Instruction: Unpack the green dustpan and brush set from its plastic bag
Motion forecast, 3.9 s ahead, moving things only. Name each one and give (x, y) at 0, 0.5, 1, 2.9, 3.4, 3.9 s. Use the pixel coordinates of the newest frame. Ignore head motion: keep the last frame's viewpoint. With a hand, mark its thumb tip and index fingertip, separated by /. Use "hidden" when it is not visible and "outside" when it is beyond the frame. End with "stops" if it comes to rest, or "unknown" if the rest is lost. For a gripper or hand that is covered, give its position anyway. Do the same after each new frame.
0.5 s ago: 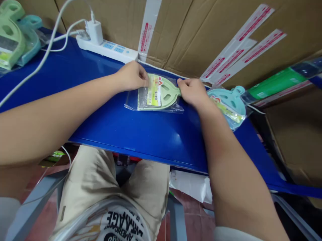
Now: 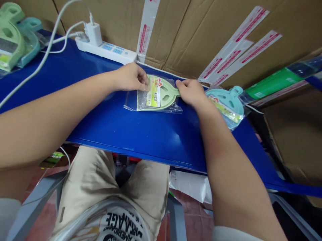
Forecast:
packaged green dustpan and brush set with label: (158, 94) (158, 95) (159, 96) (227, 109) stops
left hand: (148, 91)/(145, 87) (146, 99)/(141, 92) (139, 94)/(140, 91) (138, 83)/(138, 82) (139, 80)/(144, 78) (144, 89)/(150, 86)
right hand: (173, 83)/(177, 92) (174, 84)/(177, 92) (183, 97)/(184, 92) (249, 86)/(250, 84) (162, 70)/(160, 66) (147, 91)/(146, 87)

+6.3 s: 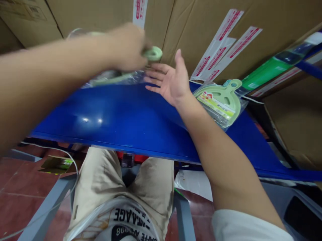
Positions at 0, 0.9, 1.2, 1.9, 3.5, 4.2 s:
green dustpan: hidden (159, 76) (152, 74) (140, 64) (143, 67) (144, 75)
small green brush with grey bristles: hidden (157, 76) (152, 74) (144, 65) (147, 69) (148, 80)
clear plastic bag: hidden (153, 78) (149, 76) (150, 65) hidden hidden
right hand: (171, 52)/(144, 71) (185, 56)/(178, 69) (180, 56)/(175, 69) (167, 73)/(173, 73) unknown

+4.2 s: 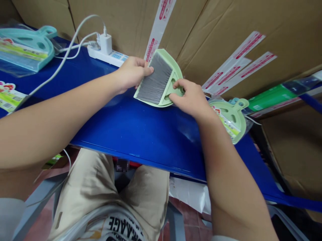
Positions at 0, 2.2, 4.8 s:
green dustpan: (161, 79) (147, 93) (129, 97)
small green brush with grey bristles: (165, 84) (220, 65) (196, 54)
left hand: (151, 71)/(150, 75) (154, 89)/(145, 94) (148, 92)/(138, 90)
right hand: (169, 97)/(173, 92) (194, 63)/(187, 79) (188, 83)/(185, 75)

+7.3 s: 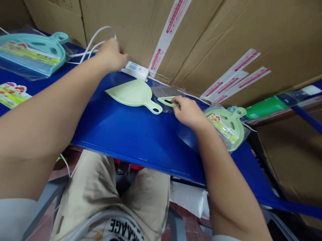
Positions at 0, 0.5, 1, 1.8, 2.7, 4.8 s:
green dustpan: (132, 94) (132, 94) (132, 94) (132, 94) (121, 43) (141, 100)
small green brush with grey bristles: (169, 99) (169, 101) (169, 101) (182, 94) (212, 73) hidden
left hand: (131, 60)/(125, 65) (125, 37)/(125, 37) (138, 28)/(122, 2) (136, 33)/(126, 41) (131, 47)/(120, 45) (190, 82)/(180, 87)
right hand: (173, 107)/(167, 105) (210, 84)/(208, 81) (205, 86)/(210, 86) (195, 99)/(201, 93) (224, 88)/(235, 80) unknown

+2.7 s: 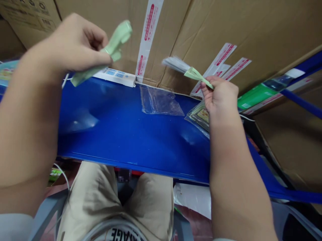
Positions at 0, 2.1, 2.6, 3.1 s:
green dustpan: (101, 59) (129, 106) stops
small green brush with grey bristles: (191, 72) hidden (185, 73) (166, 100)
left hand: (107, 61)/(99, 61) (172, 84)/(164, 89) (183, 220)/(182, 226) (168, 230)/(173, 221)

